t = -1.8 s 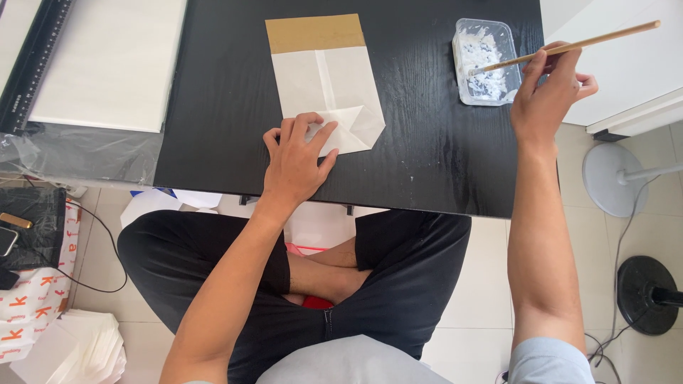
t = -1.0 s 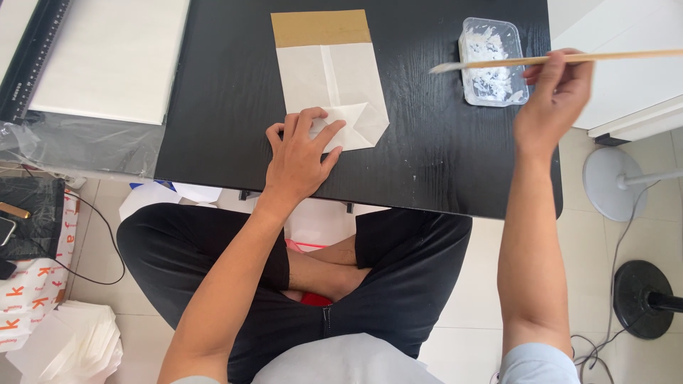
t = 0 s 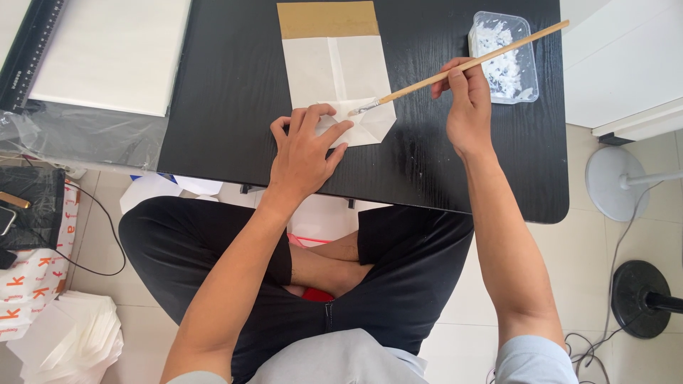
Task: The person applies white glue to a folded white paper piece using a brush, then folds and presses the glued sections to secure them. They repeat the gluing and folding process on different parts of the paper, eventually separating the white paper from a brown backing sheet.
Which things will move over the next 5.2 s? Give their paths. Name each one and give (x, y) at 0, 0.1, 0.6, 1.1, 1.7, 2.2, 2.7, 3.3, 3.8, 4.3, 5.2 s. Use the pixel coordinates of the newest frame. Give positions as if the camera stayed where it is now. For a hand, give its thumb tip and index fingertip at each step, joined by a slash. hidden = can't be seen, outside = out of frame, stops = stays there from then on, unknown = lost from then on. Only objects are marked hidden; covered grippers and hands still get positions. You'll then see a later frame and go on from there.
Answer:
wooden glue brush: (459, 68) (458, 70) (464, 70) (558, 81) (577, 113) (549, 119) (547, 129) stops
folded white paper bag: (339, 87) (339, 88) (340, 87) (337, 87) (339, 88) (339, 90) (338, 90) (340, 99) (334, 93) (337, 110) (346, 190)
brown cardboard template: (328, 20) (328, 20) (328, 20) (328, 20) (328, 20) (328, 20) (328, 20) (328, 20) (326, 25) (333, 40) (340, 116)
left hand: (342, 143)/(348, 124) (342, 143)/(347, 124) (342, 144)/(348, 123) (342, 145)/(348, 122) (348, 150)/(346, 119) (354, 154)/(346, 126) (361, 154)/(345, 126) (342, 131)/(339, 93) (341, 128)/(335, 109) (346, 145)/(344, 140) (343, 230)/(355, 232)
right hand: (455, 70)/(441, 69) (455, 72)/(441, 70) (462, 74)/(446, 72) (553, 86)/(546, 75) (574, 113)/(574, 105) (533, 126)/(552, 107) (520, 154)/(545, 131) (455, 179)/(463, 161) (359, 128)/(365, 101) (363, 147)/(362, 138) (373, 225)/(367, 231)

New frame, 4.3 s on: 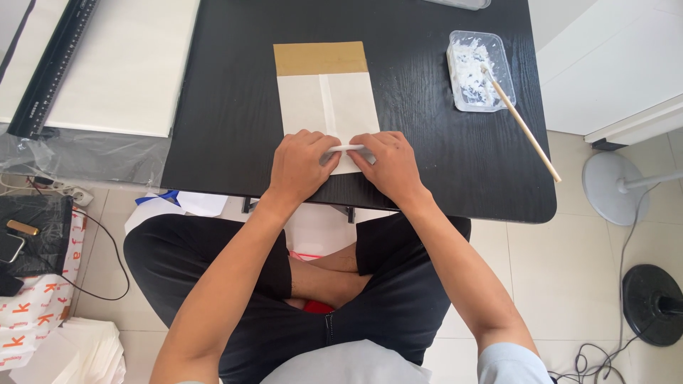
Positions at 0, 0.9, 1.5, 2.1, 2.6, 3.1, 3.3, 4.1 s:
folded white paper bag: (329, 119) (339, 187) (346, 193) (335, 144) (331, 132) stops
brown cardboard template: (321, 59) (329, 121) (337, 136) (327, 83) (328, 62) stops
left hand: (339, 150)/(336, 146) (339, 224)/(349, 225) (348, 222)/(359, 224) (338, 177)/(340, 176) (332, 172)/(336, 164) stops
right hand: (355, 152)/(353, 144) (366, 219)/(361, 224) (381, 216)/(370, 226) (359, 174)/(354, 179) (349, 168)/(348, 166) stops

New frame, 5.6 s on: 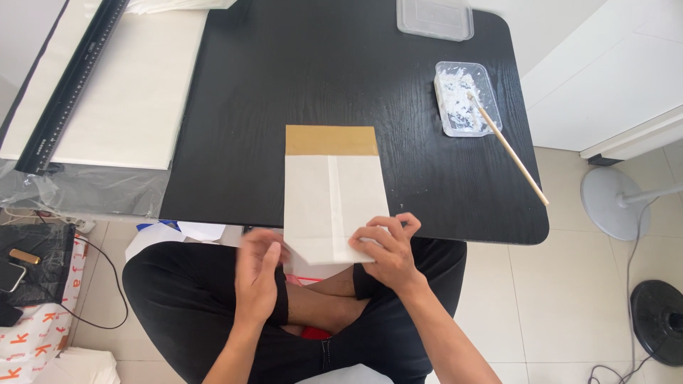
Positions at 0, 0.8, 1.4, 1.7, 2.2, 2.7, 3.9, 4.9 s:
folded white paper bag: (336, 208) (354, 236) (290, 294) (281, 278) (280, 276) (275, 279) (406, 200) outside
brown cardboard template: (332, 141) (350, 158) (232, 266) (219, 260) (213, 261) (192, 264) (303, 161) (303, 161)
left hand: (278, 250)/(277, 236) (326, 296)/(330, 277) (224, 256)/(211, 257) (201, 245)/(190, 267) (194, 245)/(182, 269) (174, 250)/(159, 270) (227, 168)/(217, 149) (79, 84)/(76, 64)
right hand: (356, 237)/(353, 244) (372, 275)/(372, 259) (333, 311)/(329, 302) (333, 300)/(333, 294) (331, 299)/(328, 289) (331, 304)/(327, 294) (440, 253)/(440, 242) (329, 12)/(338, 8)

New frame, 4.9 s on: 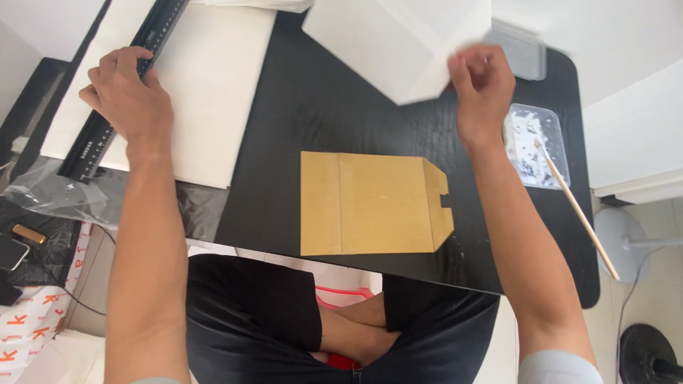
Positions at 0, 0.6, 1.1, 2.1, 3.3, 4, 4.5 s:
folded white paper bag: (400, 37) outside hidden hidden hidden hidden hidden
long black ruler: (137, 64) (107, 33) (132, 29) (194, 131) stops
flat white paper sheet: (187, 91) (187, 91) (187, 91) (187, 91) (187, 91) (204, 92) (205, 94)
left hand: (148, 79)/(151, 58) (136, 57)/(142, 57) (159, 66)/(170, 66) (228, 187)/(203, 154) (223, 166)/(217, 166) (223, 156)/(221, 156) (231, 159)/(226, 164)
right hand: (453, 63)/(465, 61) outside outside (412, 238)/(411, 218) (420, 244)/(419, 230) (412, 236)/(412, 217) (262, 198)/(253, 150)

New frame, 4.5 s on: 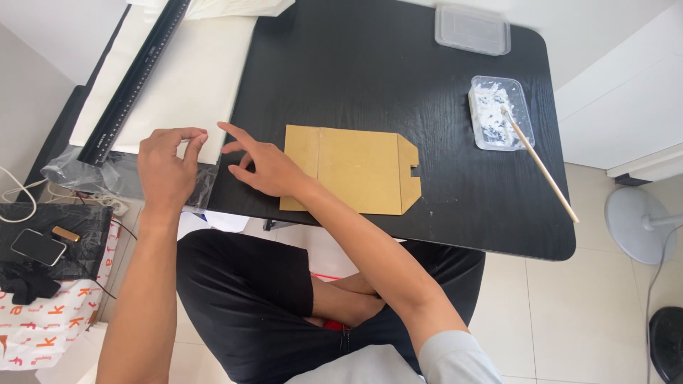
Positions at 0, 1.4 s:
flat white paper sheet: (179, 82) (231, 102)
left hand: (204, 134)/(200, 139) (173, 132)/(162, 123)
right hand: (235, 168)/(223, 124) (311, 196)/(298, 169)

